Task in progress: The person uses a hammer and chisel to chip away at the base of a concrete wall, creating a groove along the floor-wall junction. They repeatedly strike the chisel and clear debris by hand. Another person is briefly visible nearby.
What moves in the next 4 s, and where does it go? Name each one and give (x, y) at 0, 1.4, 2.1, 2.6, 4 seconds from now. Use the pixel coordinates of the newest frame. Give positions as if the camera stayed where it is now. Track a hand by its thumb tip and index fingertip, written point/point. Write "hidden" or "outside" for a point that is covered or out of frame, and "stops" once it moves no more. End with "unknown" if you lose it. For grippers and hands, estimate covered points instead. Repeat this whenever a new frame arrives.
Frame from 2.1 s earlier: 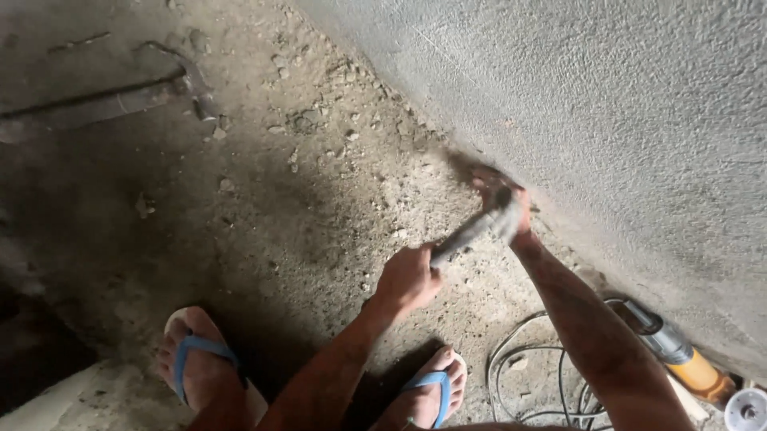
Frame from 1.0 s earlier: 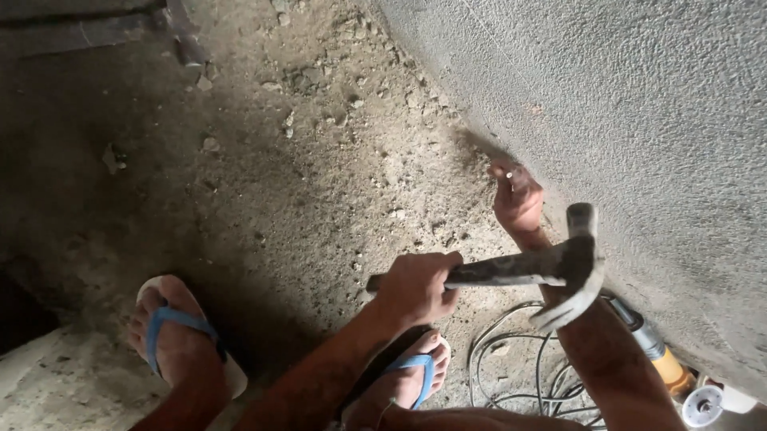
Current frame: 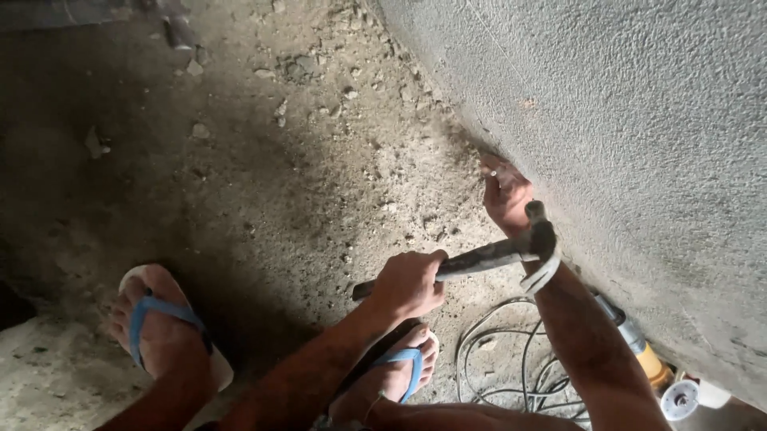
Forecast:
claw hammer with dark handle: (485, 257) (485, 248) (480, 237) (463, 221) (352, 180)
left hand: (438, 278)/(440, 270) (445, 272)/(444, 265) (440, 276)/(438, 260) (427, 265)/(424, 253) (352, 227)/(343, 232)
right hand: (482, 168)/(479, 163) (491, 156)/(492, 149) (489, 189)/(488, 176) (491, 177)/(485, 171) (442, 211)/(429, 193)

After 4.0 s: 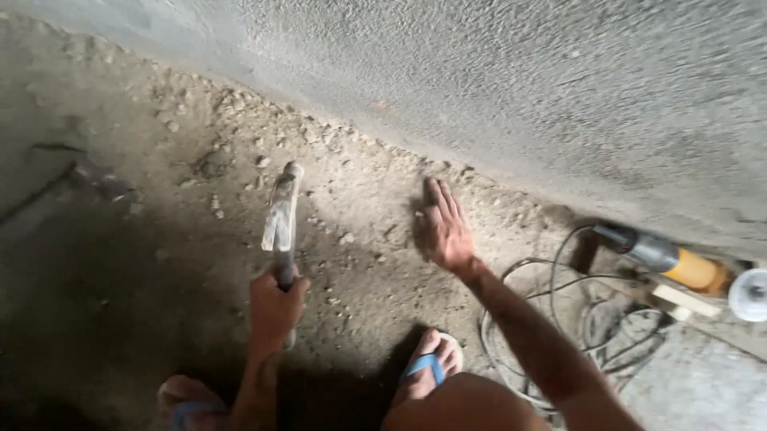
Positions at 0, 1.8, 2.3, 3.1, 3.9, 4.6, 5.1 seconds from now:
claw hammer with dark handle: (283, 239) (360, 325) (350, 298) (357, 322) (358, 318) (362, 329) (356, 318)
left hand: (303, 279)/(295, 287) (307, 339)/(306, 329) (313, 333)/(316, 307) (314, 343)/(318, 317) (315, 336)/(318, 312) stops
right hand: (375, 227)/(362, 215) (378, 224)/(368, 219) (378, 238)/(381, 222) (366, 242)/(362, 232) (365, 242)/(361, 232) (369, 245)/(366, 235) (372, 244)/(368, 231)

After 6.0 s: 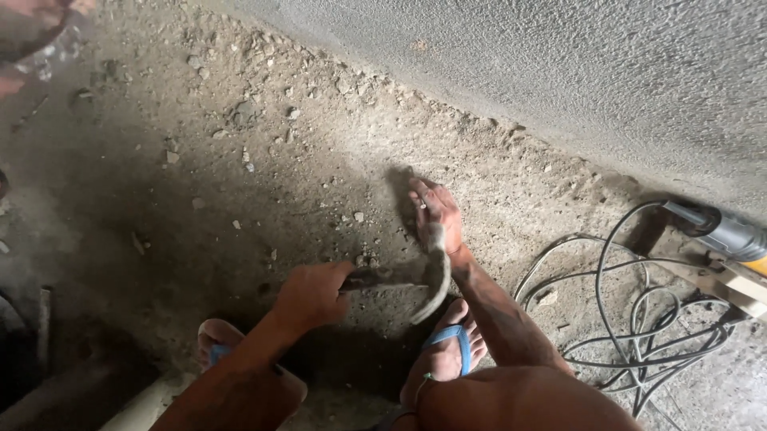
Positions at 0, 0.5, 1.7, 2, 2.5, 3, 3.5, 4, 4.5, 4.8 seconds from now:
claw hammer with dark handle: (389, 278) (386, 273) (400, 295) (415, 310) (419, 293) (413, 289) (310, 276) (391, 207) (395, 198) (391, 195)
thin nail-like metal chisel: (421, 201) (427, 199) (450, 207) (456, 209) (459, 212) (463, 219) (467, 228) (473, 238) (504, 361) (458, 348)
left hand: (346, 292)/(351, 270) (345, 285)/(347, 268) (364, 301)/(363, 292) (371, 307)/(369, 306) (370, 301)/(370, 297) (366, 303)/(376, 279) (267, 301)/(260, 278) (390, 228)/(378, 239) (393, 223)/(374, 239) (399, 213)/(382, 229)
right hand: (411, 196)/(410, 185) (417, 195)/(416, 187) (434, 237)/(424, 239) (455, 233)/(455, 220) (459, 217)/(453, 206) (466, 286)/(379, 223) (372, 272)/(364, 247) (466, 264)/(462, 249) (505, 381)/(498, 367) (457, 356)/(454, 349)

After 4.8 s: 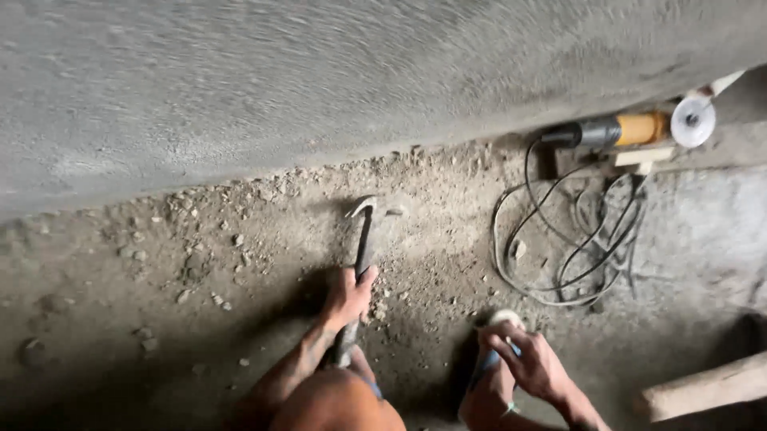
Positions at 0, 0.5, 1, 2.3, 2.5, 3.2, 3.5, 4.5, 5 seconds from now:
claw hammer with dark handle: (361, 257) (375, 254) (345, 247) (343, 248) (371, 256) (310, 293) (304, 297) (291, 245) (343, 267)
thin nail-like metal chisel: (489, 335) (456, 320) hidden (488, 324) (489, 320) (334, 188) (332, 191) (342, 187) (335, 183)
left hand: (376, 266)/(372, 287) (392, 260)/(390, 289) (365, 257)/(366, 266) (362, 255)/(374, 277) (389, 262)/(392, 284) (327, 310)/(327, 326) (308, 327)/(300, 315) (296, 287)/(288, 267) (319, 290)/(320, 278)
right hand: (492, 343)/(486, 338) (458, 326)/(450, 324) (479, 330)/(470, 321) (500, 330)/(490, 334) (504, 326)/(494, 326) (329, 191)/(323, 184) (323, 189)/(313, 187) (321, 191)/(317, 185) (316, 185)/(311, 186)

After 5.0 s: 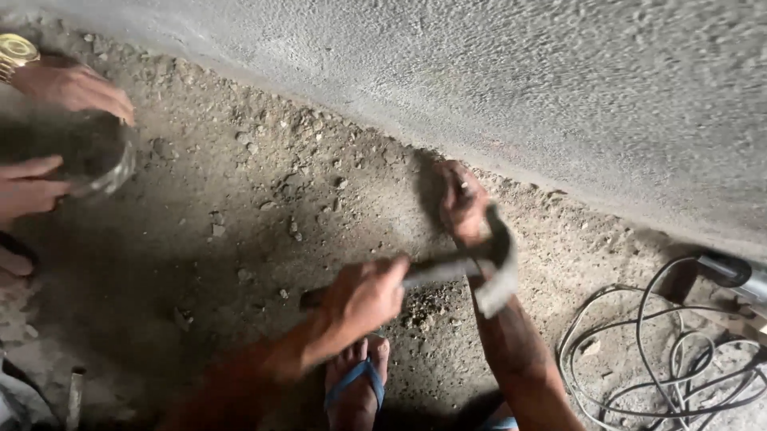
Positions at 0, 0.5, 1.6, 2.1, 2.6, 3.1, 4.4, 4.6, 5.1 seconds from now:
claw hammer with dark handle: (434, 271) (458, 293) (449, 267) (431, 240) (452, 268) (433, 264) (428, 235) (441, 266) (434, 264)
thin nail-like metal chisel: (460, 181) (459, 180) (471, 183) (467, 183) (465, 183) (467, 182) (472, 169) (475, 173) (469, 192)
left hand: (398, 278)/(406, 267) (404, 284)/(410, 271) (426, 282)/(414, 267) (418, 264)/(400, 264) (434, 283)/(414, 278) (420, 287)/(400, 291) (420, 257)/(404, 264) (426, 281)/(408, 282) (422, 285)/(403, 286)
right hand: (441, 173)/(435, 170) (445, 175)/(442, 172) (454, 170)/(450, 167) (458, 173)/(450, 165) (450, 170)/(457, 166) (457, 174)/(448, 176) (465, 178)/(461, 174) (465, 172)/(455, 162) (459, 175)/(460, 172)

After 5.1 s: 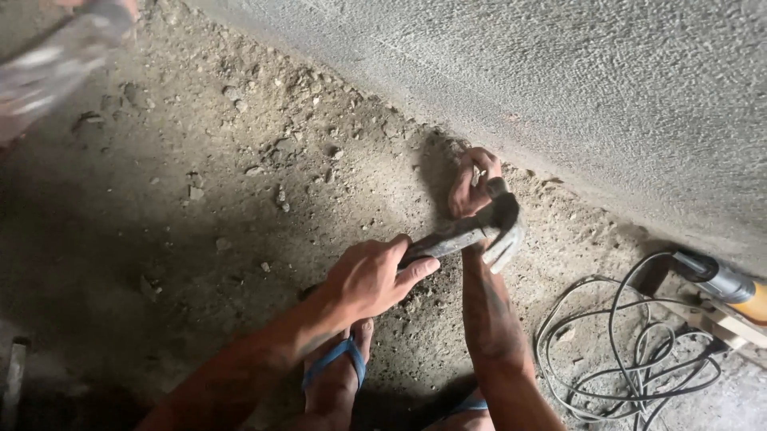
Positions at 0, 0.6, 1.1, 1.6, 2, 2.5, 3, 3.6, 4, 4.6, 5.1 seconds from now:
claw hammer with dark handle: (443, 242) (437, 236) (459, 248) (450, 255) (436, 246) (428, 235) (444, 256) (433, 243) (432, 231) (439, 245) (421, 218)
left hand: (431, 263)/(407, 263) (422, 255)/(405, 254) (440, 268)/(423, 261) (436, 276)/(413, 271) (421, 270)/(399, 266) (421, 252)/(400, 245) (429, 273)/(405, 269) (429, 263)/(400, 253) (429, 257)/(405, 237) (426, 270)/(402, 264) (419, 243)/(398, 239)
right hand: (467, 156)/(469, 153) (457, 156)/(458, 150) (462, 152)/(457, 150) (471, 157)/(464, 157) (458, 155)/(457, 152) (457, 168)/(456, 164) (452, 160)/(451, 154) (453, 157)/(454, 152) (452, 151)/(450, 146) (463, 153)/(455, 148) (458, 152)/(454, 152)

